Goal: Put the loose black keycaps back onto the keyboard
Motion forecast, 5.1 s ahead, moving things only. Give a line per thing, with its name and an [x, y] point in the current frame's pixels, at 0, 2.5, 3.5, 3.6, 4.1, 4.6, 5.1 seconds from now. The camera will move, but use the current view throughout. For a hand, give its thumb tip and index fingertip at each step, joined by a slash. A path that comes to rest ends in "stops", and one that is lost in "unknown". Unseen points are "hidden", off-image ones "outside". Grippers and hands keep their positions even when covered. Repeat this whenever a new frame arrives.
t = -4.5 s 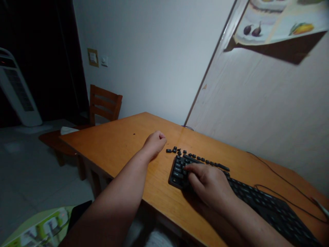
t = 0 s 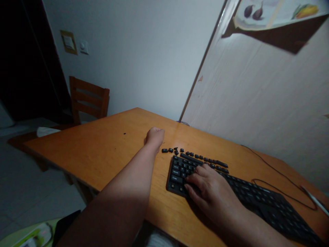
small black keycap: [176, 148] [175, 148] [179, 135] [179, 136] [182, 149] [188, 152] [180, 153]
right hand: [189, 186]/[188, 189] [175, 149]/[178, 150] [181, 139]/[178, 136] [182, 140]/[179, 138] [190, 148]/[188, 150] [192, 151]/[191, 153] [188, 158]/[180, 160]

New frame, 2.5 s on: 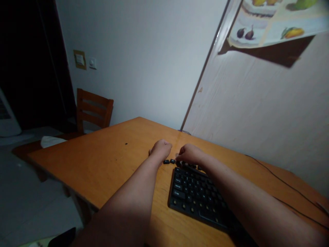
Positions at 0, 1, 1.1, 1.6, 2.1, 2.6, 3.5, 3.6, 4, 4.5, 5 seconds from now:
small black keycap: [177, 158] [181, 146] [182, 147] [184, 160] [191, 163] [183, 164] [188, 150] stops
left hand: [170, 147]/[169, 149] [181, 149]/[181, 145] [181, 150]/[182, 145] [186, 149]/[182, 144] [179, 147]/[178, 144] [178, 148]/[179, 145] [190, 149]/[189, 151] [192, 149]/[189, 151] [191, 150]/[186, 151] stops
right hand: [177, 160]/[180, 161] [184, 150]/[180, 146] [184, 150]/[181, 148] [193, 160]/[191, 162] [195, 163]/[194, 165] [191, 170]/[183, 171] [189, 152]/[188, 154] [189, 152]/[188, 154] [189, 155]/[188, 154] stops

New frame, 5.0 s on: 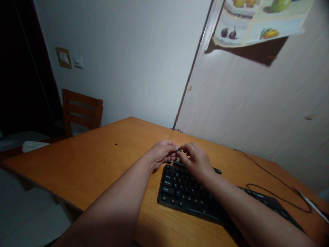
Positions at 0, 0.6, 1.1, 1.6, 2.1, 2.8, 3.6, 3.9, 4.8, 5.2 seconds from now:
small black keycap: [178, 150] [181, 152] [186, 193] [185, 194] stops
left hand: [179, 149]/[176, 148] [180, 148]/[178, 147] [176, 146]/[174, 146] [175, 145]/[173, 145] [175, 145]/[173, 146] [172, 143]/[170, 143] [169, 143]/[167, 143] stops
right hand: [180, 153]/[180, 151] [183, 154]/[182, 153] [191, 198]/[186, 198] [190, 199]/[186, 204] [191, 198]/[189, 208] [195, 209]/[187, 201] [195, 171]/[189, 171] [183, 159]/[181, 160] [177, 160]/[175, 159] [178, 159]/[179, 158]

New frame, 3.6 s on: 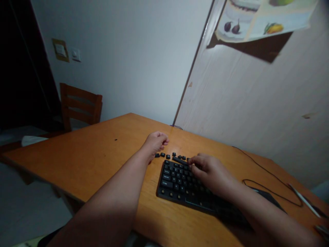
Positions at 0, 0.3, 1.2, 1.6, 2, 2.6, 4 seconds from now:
small black keycap: [174, 154] [174, 154] [174, 152] [177, 153] [191, 187] [188, 191] [189, 191]
right hand: [193, 167]/[187, 167] [181, 155]/[180, 155] [176, 156]/[174, 155] [177, 155]/[178, 154] [195, 191]/[195, 191] [194, 195]/[196, 198] [199, 203]/[195, 210]

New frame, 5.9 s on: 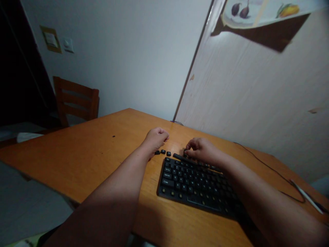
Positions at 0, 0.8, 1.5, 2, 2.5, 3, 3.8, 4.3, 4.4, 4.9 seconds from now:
small black keycap: [186, 152] [198, 190] stops
right hand: [188, 153]/[187, 153] [201, 193]/[202, 196] [202, 195]/[205, 208] [200, 191]/[202, 200] [203, 198]/[203, 206] [201, 195]/[200, 202] [202, 194]/[201, 203] [201, 195]/[198, 197] [201, 195]/[198, 198] [202, 195]/[202, 203]

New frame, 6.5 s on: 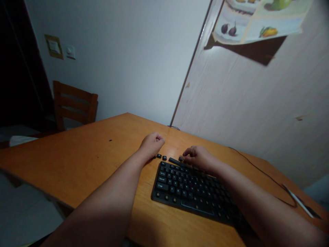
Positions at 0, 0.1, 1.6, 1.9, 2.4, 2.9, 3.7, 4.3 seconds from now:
small black keycap: [181, 158] [181, 159] [198, 197] stops
right hand: [184, 158]/[184, 158] [183, 160]/[183, 158] [202, 199]/[203, 207] [201, 199]/[203, 210] [202, 205]/[202, 213] [208, 207]/[209, 217] [197, 165]/[194, 165] [188, 163]/[185, 160]

